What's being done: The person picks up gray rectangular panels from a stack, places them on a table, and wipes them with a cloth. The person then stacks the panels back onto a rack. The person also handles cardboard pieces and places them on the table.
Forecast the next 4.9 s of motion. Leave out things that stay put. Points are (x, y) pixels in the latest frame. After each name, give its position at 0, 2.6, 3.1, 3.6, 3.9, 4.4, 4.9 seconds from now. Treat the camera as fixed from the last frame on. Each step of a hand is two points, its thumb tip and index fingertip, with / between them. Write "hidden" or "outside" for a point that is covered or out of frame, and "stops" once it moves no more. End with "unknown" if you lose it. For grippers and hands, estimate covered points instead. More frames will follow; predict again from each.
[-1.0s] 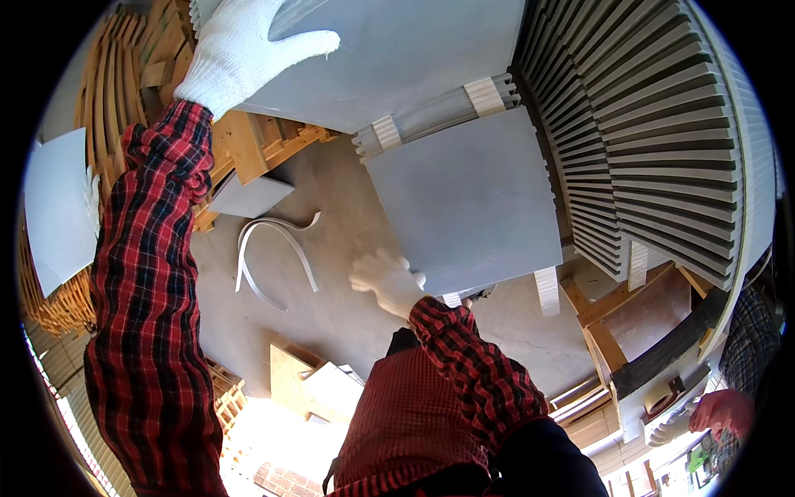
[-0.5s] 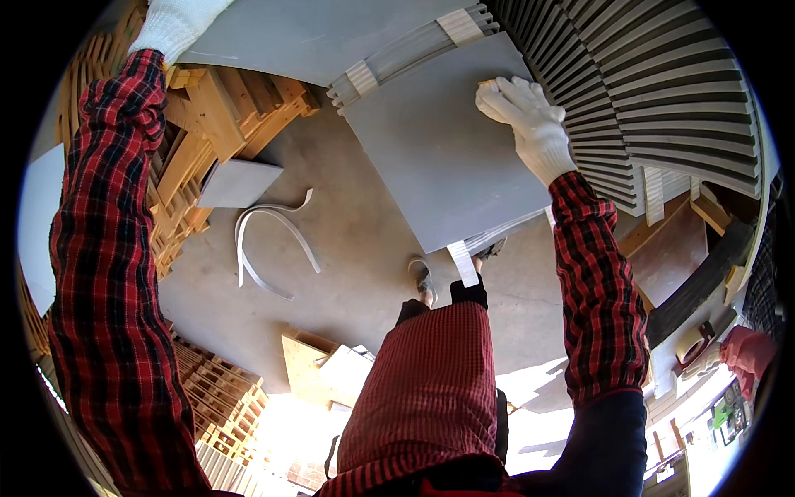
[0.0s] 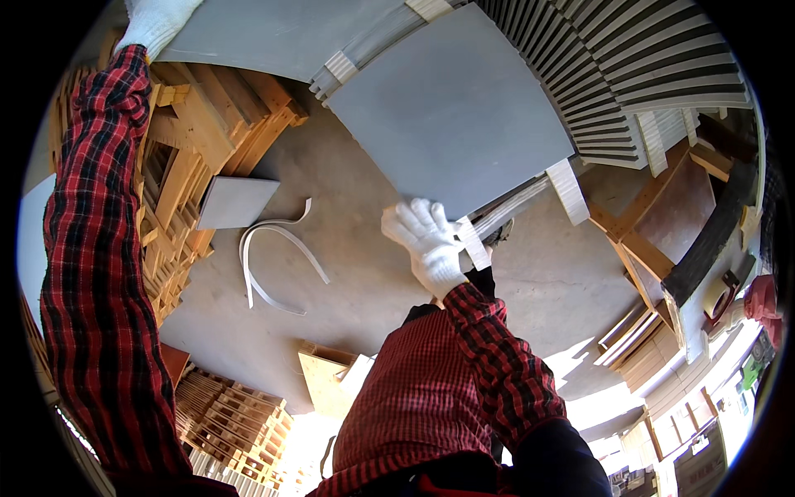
gray square panel: (447, 114) (447, 114) (447, 114) (447, 114) (447, 114) (442, 139) (530, 323)
right hand: (432, 238)/(410, 206) (421, 20)/outside (347, 198)/(347, 171) (542, 169)/(547, 153) (541, 93)/(556, 88) (566, 118)/(558, 131) (599, 362)/(570, 345)

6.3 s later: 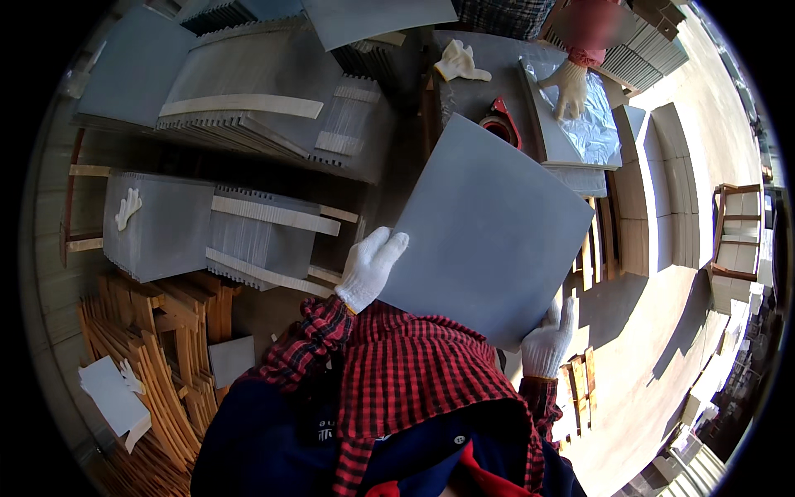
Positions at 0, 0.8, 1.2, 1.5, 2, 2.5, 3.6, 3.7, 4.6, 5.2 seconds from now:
gray square panel: (484, 234) (592, 165) (598, 168) (592, 169) (592, 165) (584, 174) (586, 184) (591, 192) (627, 193) (582, 129)
left hand: (402, 235)/(395, 255) (536, 189)/(529, 197) (559, 193)/(551, 203) (551, 192)/(543, 207) (546, 182)/(536, 199) (540, 185)/(528, 197) (538, 171)/(537, 186) (534, 183)/(540, 197) (590, 155)/(577, 149) (535, 109)/(515, 109)
right hand: (564, 304)/(545, 289) (642, 219)/(618, 216) (641, 204)/(621, 204) (634, 204)/(615, 202) (607, 181)/(616, 167) (578, 187)/(560, 181) (632, 214)/(610, 214) (634, 222)/(616, 221) (670, 205)/(654, 200) (623, 133)/(615, 135)

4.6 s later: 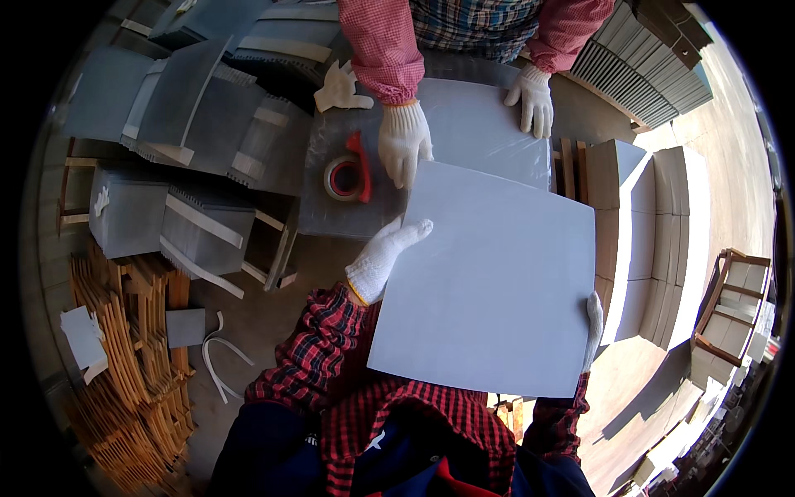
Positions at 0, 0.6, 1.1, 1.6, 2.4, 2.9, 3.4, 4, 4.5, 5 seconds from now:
gray square panel: (489, 276) (484, 172) (480, 153) (473, 147) (481, 140) (437, 132) (347, 158) (389, 187) (373, 170) (388, 165)
stack of gray panels: (482, 132) (482, 132) (482, 132) (482, 132) (481, 132) (441, 115) (327, 142) (386, 171) (383, 164) (397, 180)
left hand: (424, 219)/(430, 204) (416, 143)/(401, 140) (421, 128)/(401, 121) (397, 132)/(373, 130) (436, 169)/(395, 161) (405, 164)/(406, 144) (429, 151)/(438, 140) (423, 146)/(432, 141) (417, 130)/(432, 124) (423, 93)/(438, 86)
right hand: (589, 297)/(570, 283) (558, 178)/(552, 178) (549, 156)/(540, 161) (586, 164)/(584, 163) (543, 170)/(537, 181) (471, 186)/(525, 169) (417, 183)/(450, 167) (483, 223)/(469, 192) (449, 211)/(443, 188) (390, 272)/(388, 269)

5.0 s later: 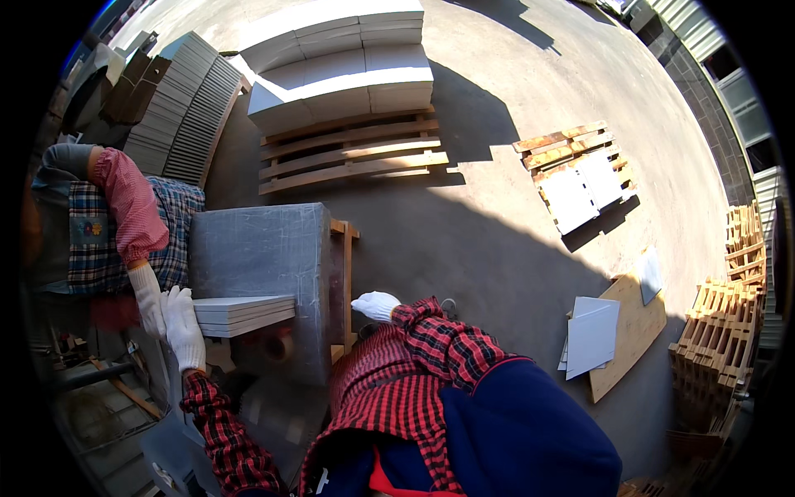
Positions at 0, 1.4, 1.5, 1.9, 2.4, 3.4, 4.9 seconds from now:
gray square panel: (245, 318) hidden hidden hidden hidden hidden (213, 333)
stack of gray panels: (236, 313) hidden hidden hidden hidden hidden (213, 320)
white cardboard box: (593, 338) (593, 338) (593, 338) (593, 338) (593, 338) (598, 335) (274, 341)
left hand: (186, 301)/(186, 291) (551, 239)/(539, 239) (570, 253)/(558, 253) (585, 330)/(574, 331) (578, 326)/(568, 316) (572, 308)/(565, 306) (272, 424)/(277, 412)
right hand: (359, 305)/(363, 306) (536, 355)/(528, 358) (542, 363)/(534, 366) (568, 378)/(559, 382) (574, 370)/(567, 381) (594, 370)/(588, 373) (265, 220)/(255, 220)

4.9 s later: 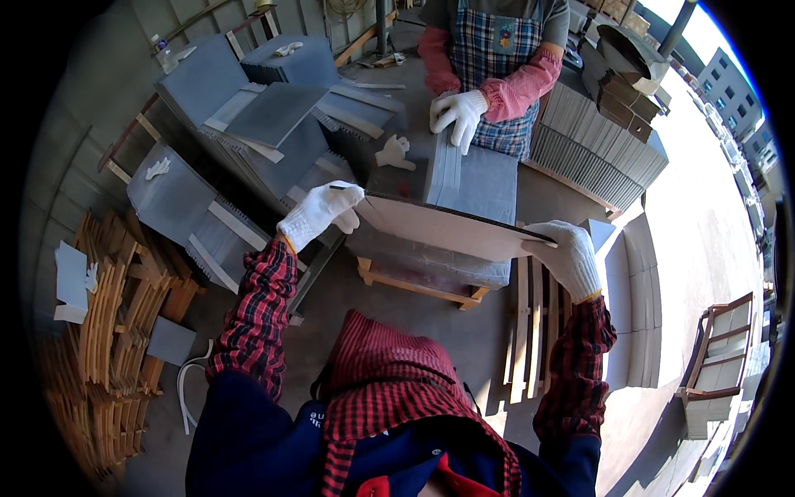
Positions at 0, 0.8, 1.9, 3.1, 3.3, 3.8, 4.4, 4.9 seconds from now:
white cardboard box: (441, 227) (473, 247) (461, 264) (432, 255) (427, 239) (422, 238) (442, 215) (408, 211)
left hand: (357, 190)/(359, 197) (438, 164)/(450, 162) (383, 207)/(410, 181) (378, 223)/(400, 192) (375, 252)/(401, 190) (392, 236)/(397, 215) (351, 213)/(354, 180) (336, 212)/(338, 205)
right hand: (531, 244)/(531, 234) (535, 189)/(542, 187) (428, 228)/(469, 214) (443, 206)/(462, 216) (448, 194)/(466, 200) (435, 251)/(456, 244) (488, 239)/(515, 216) (425, 202)/(430, 197)

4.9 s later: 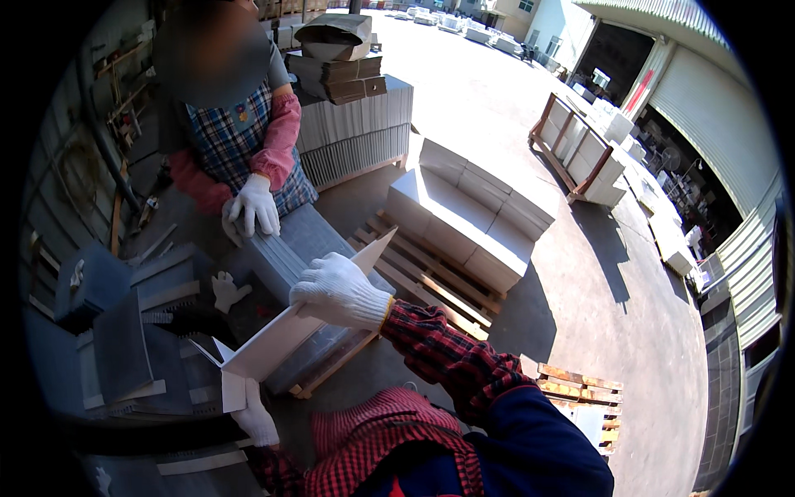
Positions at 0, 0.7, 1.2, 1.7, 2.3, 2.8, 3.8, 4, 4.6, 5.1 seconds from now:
white cardboard box: (296, 329) (306, 336) (369, 331) (482, 254) (456, 223) (402, 243) (327, 201) (313, 217) (337, 202) (290, 204)
left hand: (245, 383)/(239, 376) (255, 390)/(266, 371) (351, 349)/(347, 322) (469, 317)/(463, 288) (365, 263)/(354, 242) (260, 210)/(277, 220) (239, 207)/(248, 202) (238, 214)/(248, 205) (239, 199)/(245, 205) (214, 191)/(209, 180)
right hand: (302, 311)/(302, 304) (310, 349)/(280, 306) (391, 353)/(397, 296) (485, 360)/(489, 342) (471, 311)/(467, 297) (381, 345)/(390, 335) (300, 309)/(314, 302) (307, 320)/(318, 317) (309, 319)/(324, 310) (285, 300)/(304, 296)

